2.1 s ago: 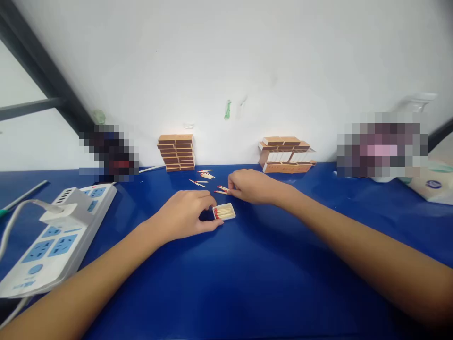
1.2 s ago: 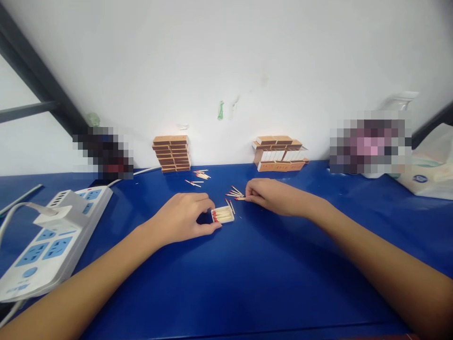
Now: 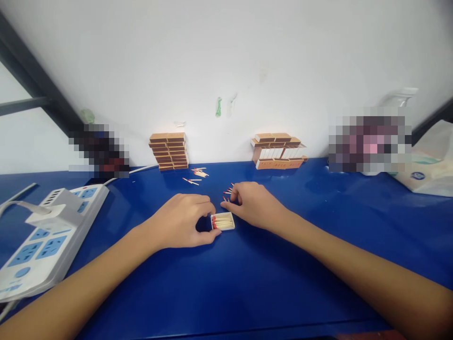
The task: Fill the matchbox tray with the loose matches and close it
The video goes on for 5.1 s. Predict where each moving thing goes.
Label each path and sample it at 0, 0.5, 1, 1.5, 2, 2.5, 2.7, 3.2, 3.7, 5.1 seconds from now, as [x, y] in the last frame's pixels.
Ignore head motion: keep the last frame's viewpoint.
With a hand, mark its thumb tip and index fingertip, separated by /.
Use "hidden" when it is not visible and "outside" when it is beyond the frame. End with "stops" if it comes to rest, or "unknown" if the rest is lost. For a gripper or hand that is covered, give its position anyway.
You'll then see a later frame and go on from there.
white matchbox tray: [223, 222] [221, 216] [219, 217] [220, 217] [221, 215] [221, 215] [220, 215] stops
small bunch of matches: [229, 190] [229, 190] [229, 190] [229, 190] [229, 190] [229, 190] [232, 191] [229, 194] [219, 211] hidden
left hand: [218, 230]/[213, 221] [216, 223]/[208, 216] [216, 223]/[207, 218] [216, 222]/[208, 216] [216, 224]/[209, 216] [216, 224]/[210, 215] stops
right hand: [224, 203]/[235, 205] [224, 208]/[229, 212] [222, 216]/[229, 218] [220, 211]/[224, 214] [229, 213]/[232, 216] [232, 195]/[235, 199] [240, 189]/[243, 191] [234, 193]/[237, 196] [227, 210]/[228, 212] [220, 210]/[223, 211]

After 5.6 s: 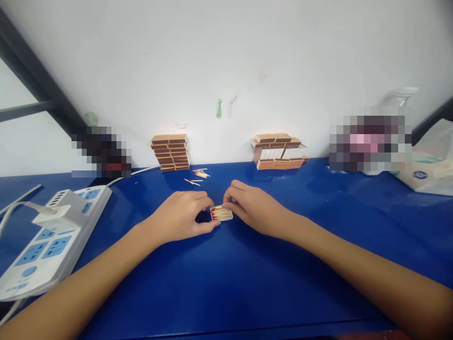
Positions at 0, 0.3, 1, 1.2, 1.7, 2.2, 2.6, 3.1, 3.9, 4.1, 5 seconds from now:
small bunch of matches: [202, 175] [202, 175] [202, 175] [202, 175] [202, 175] [202, 175] [199, 175] [210, 183] [219, 211] [219, 212] hidden
right hand: [227, 203]/[228, 208] [219, 212]/[219, 212] [221, 214]/[223, 217] [221, 214]/[224, 215] [221, 211]/[222, 213] [226, 188]/[229, 190] [196, 176]/[204, 175] [218, 186]/[225, 189] [228, 209]/[227, 213] stops

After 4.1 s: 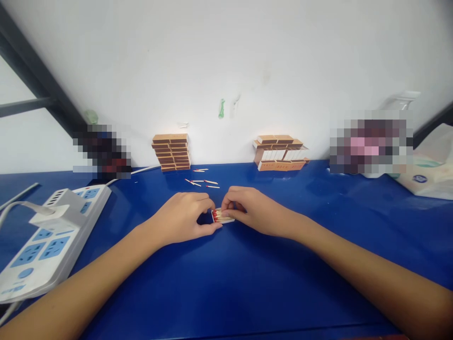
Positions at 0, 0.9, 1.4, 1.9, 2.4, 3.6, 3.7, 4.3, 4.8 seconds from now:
left hand: [219, 223]/[209, 216] [219, 224]/[211, 216] [219, 224]/[210, 216] [219, 223]/[209, 217] [219, 222]/[209, 216] [218, 221]/[209, 216] [219, 221]/[209, 216] [219, 222]/[211, 216] [213, 216]/[206, 209]
right hand: [226, 210]/[227, 215] [229, 211]/[228, 214] [227, 213]/[228, 215] [226, 216]/[227, 216] [226, 211]/[230, 215] [224, 212]/[222, 214] [223, 214]/[222, 215] [217, 187]/[218, 181] [219, 187]/[222, 188]

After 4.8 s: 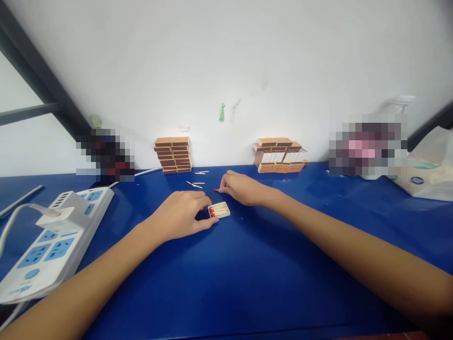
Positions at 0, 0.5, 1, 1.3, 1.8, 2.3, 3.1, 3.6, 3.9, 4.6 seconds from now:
white matchbox tray: [219, 211] [222, 213] [222, 214] [222, 214] [218, 209] [213, 205] [216, 211] [215, 211] [224, 219] [222, 215]
few red-tipped matches: [218, 191] [224, 210] [224, 212] hidden hidden hidden hidden hidden hidden hidden
few red-tipped matches: [202, 173] [202, 173] [202, 173] [202, 173] [198, 174] [212, 184] [215, 209] hidden hidden hidden
few red-tipped matches: [195, 184] [195, 184] [195, 184] [195, 184] [195, 184] [195, 184] [195, 184] [195, 184] [193, 184] [221, 193]
left hand: [214, 218]/[208, 211] [219, 221]/[211, 214] [218, 221]/[210, 214] [218, 222]/[209, 215] [214, 217]/[207, 210] [210, 213]/[201, 208] [214, 217]/[205, 212] [212, 217]/[204, 212] [220, 227]/[211, 220] [218, 223]/[211, 217]
right hand: [220, 189]/[223, 190] [224, 210]/[227, 211] [228, 210]/[230, 212] [226, 211]/[229, 213] [200, 175]/[203, 173] [215, 184]/[218, 190] [218, 204]/[219, 209] [215, 201]/[218, 204] [192, 188]/[198, 182] [224, 191]/[227, 193]

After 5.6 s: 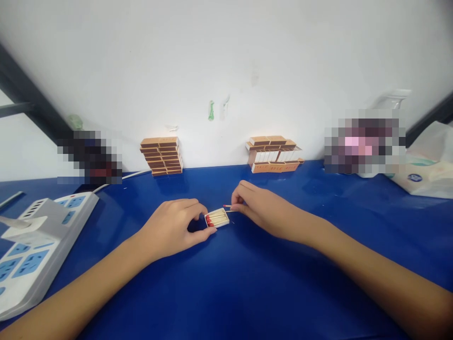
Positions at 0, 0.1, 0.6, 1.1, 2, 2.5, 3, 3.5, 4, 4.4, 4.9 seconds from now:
few red-tipped matches: [230, 208] [220, 218] [220, 222] hidden hidden hidden hidden hidden hidden hidden hidden
single red-tipped match: hidden hidden hidden hidden hidden hidden hidden [232, 212] [229, 216] [219, 221] hidden
right hand: [234, 205]/[237, 210] [229, 214]/[231, 217] [226, 220]/[229, 222] [226, 226]/[233, 231] [222, 223]/[224, 225] [224, 224]/[228, 227] [224, 224]/[227, 227] [240, 201]/[243, 202] [238, 213]/[241, 217] [228, 218]/[228, 222] [237, 200]/[239, 203]

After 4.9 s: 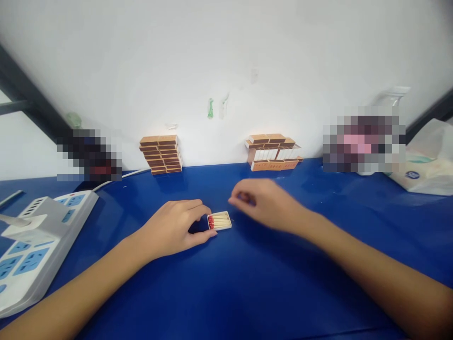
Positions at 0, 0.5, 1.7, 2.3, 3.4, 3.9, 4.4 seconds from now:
white matchbox tray: [219, 221] [222, 217] [212, 198] [212, 198] [212, 199] hidden hidden
orange matchbox sleeve: hidden [299, 163] [230, 188] [231, 190] [228, 192] [218, 212] [217, 210]
left hand: [213, 231]/[210, 220] [214, 227]/[213, 216] [207, 210]/[203, 195] [209, 211]/[204, 195] [211, 214]/[207, 195] [222, 233]/[214, 207] [221, 233]/[211, 209]
right hand: [236, 197]/[238, 200] [298, 156]/[296, 161] [234, 184]/[240, 195] [234, 183]/[246, 201] [237, 183]/[234, 182] [225, 213]/[213, 198] [224, 213]/[213, 193]

